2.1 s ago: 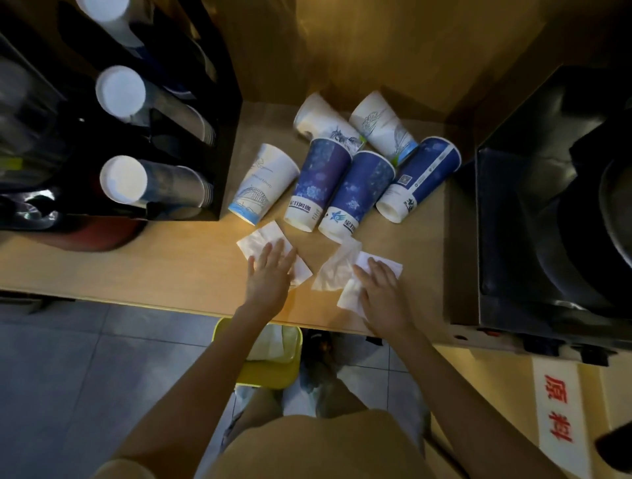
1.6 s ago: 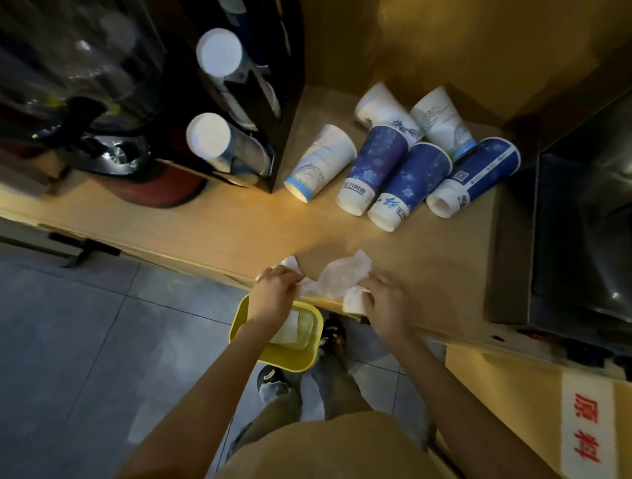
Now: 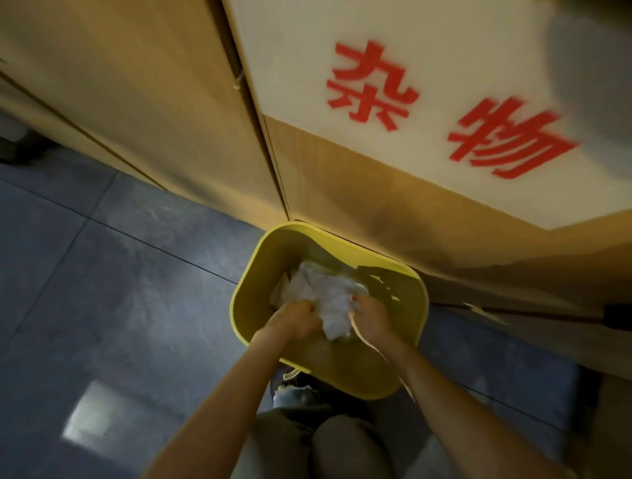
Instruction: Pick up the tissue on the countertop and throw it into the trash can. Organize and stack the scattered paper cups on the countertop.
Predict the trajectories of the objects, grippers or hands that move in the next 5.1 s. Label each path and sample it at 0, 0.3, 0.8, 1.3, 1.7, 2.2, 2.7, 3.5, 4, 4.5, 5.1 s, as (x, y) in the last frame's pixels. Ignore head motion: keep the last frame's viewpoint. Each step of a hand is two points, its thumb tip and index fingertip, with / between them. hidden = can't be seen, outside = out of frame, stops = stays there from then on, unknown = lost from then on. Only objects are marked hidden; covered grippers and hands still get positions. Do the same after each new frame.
folded white tissue: (302, 286) (334, 299) (334, 299) hidden hidden hidden hidden hidden hidden hidden hidden
left hand: (319, 318)/(312, 308) (325, 290)/(319, 304) unknown
right hand: (353, 304)/(353, 293) (365, 284)/(368, 304) unknown

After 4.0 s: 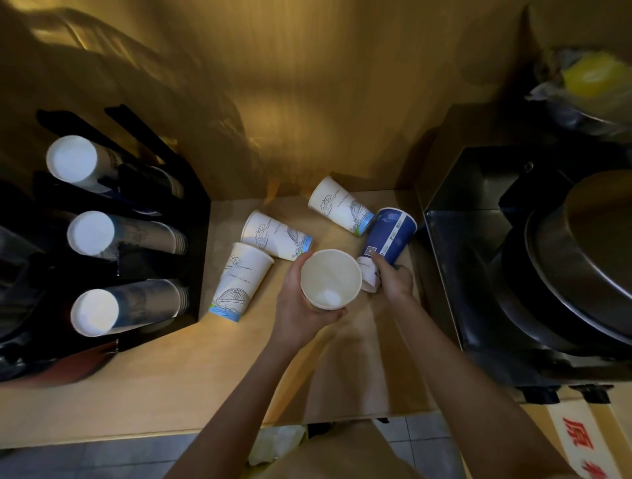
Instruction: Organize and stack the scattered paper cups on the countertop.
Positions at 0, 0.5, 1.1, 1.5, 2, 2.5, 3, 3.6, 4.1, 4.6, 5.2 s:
blue paper cup: (329, 303) (329, 297) (330, 305) (344, 297) (402, 287) (399, 283) (395, 280) (391, 276) stops
blue paper cup: (386, 243) (361, 216) (330, 275) (355, 258) (417, 255) (411, 255) (421, 255) stops
white printed paper cup: (240, 281) (240, 281) (240, 281) (240, 281) (240, 281) (240, 281) (255, 260) (260, 276) (285, 265) (280, 272) (280, 280)
white printed paper cup: (275, 236) (275, 236) (275, 236) (275, 236) (275, 236) (275, 236) (275, 236) (273, 232) (293, 201) (267, 221) (274, 252)
left hand: (349, 313)/(312, 255) (350, 314)/(316, 255) (354, 308)/(318, 255) (373, 292)/(344, 237) (427, 285)/(406, 233) (380, 272)/(362, 235) (252, 256)/(222, 233) (263, 280)/(229, 257) (288, 283)/(257, 252) stops
right hand: (371, 254)/(379, 265) (347, 264)/(370, 230) (320, 312)/(348, 246) (344, 285)/(372, 236) (408, 281)/(440, 235) (409, 237)/(431, 221) (287, 233)/(289, 203) (278, 250)/(290, 220) (294, 212)/(310, 191) (270, 255)/(288, 204) (281, 232)/(289, 225)

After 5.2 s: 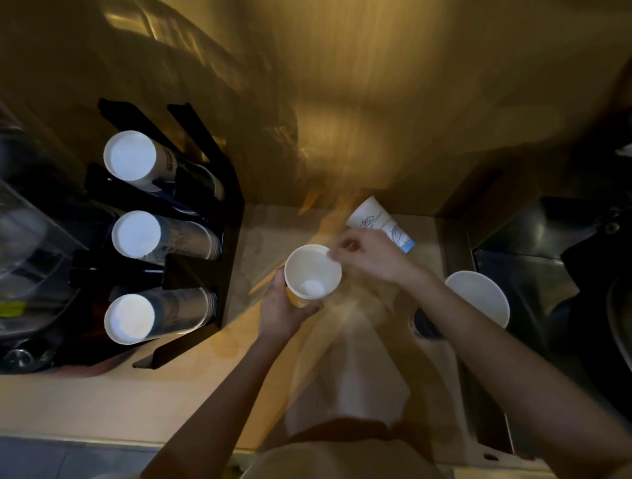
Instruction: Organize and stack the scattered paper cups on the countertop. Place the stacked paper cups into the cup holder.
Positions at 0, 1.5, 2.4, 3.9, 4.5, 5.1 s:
blue paper cup: (430, 323) (430, 323) (430, 323) (430, 323) (430, 323) (446, 329)
white printed paper cup: (306, 295) (306, 292) (231, 260) (120, 326) (131, 322) (131, 322)
white printed paper cup: (380, 223) (314, 267) hidden hidden hidden hidden
left hand: (323, 306)/(292, 268) (322, 305)/(292, 266) (158, 278)/(166, 212) (129, 350)/(102, 297) (274, 306)/(270, 282) (456, 308)/(440, 286)
right hand: (327, 255)/(333, 247) (308, 299)/(330, 237) (242, 323)/(237, 257) (123, 341)/(131, 300) (284, 292)/(288, 279) (493, 319)/(507, 307)

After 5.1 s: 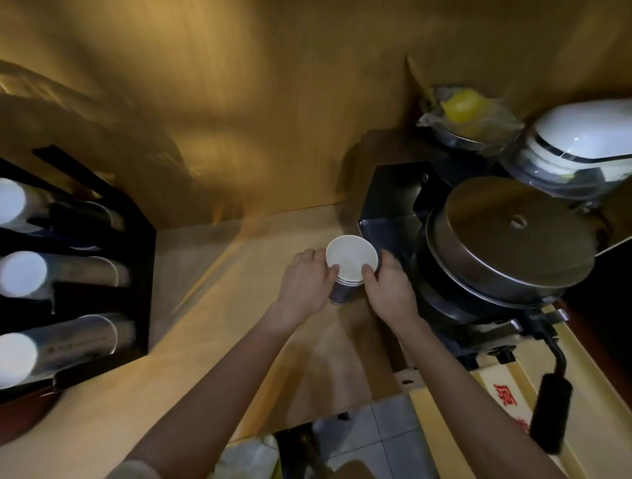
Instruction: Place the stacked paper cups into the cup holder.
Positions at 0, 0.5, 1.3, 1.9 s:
blue paper cup: (345, 288) (267, 229) (49, 180) outside
blue paper cup: (351, 259) (293, 236) hidden hidden
left hand: (336, 264)/(326, 253) (246, 227)/(286, 269) (39, 257)/outside outside
right hand: (366, 266)/(378, 255) (311, 240)/(312, 223) (2, 265)/(44, 187) outside

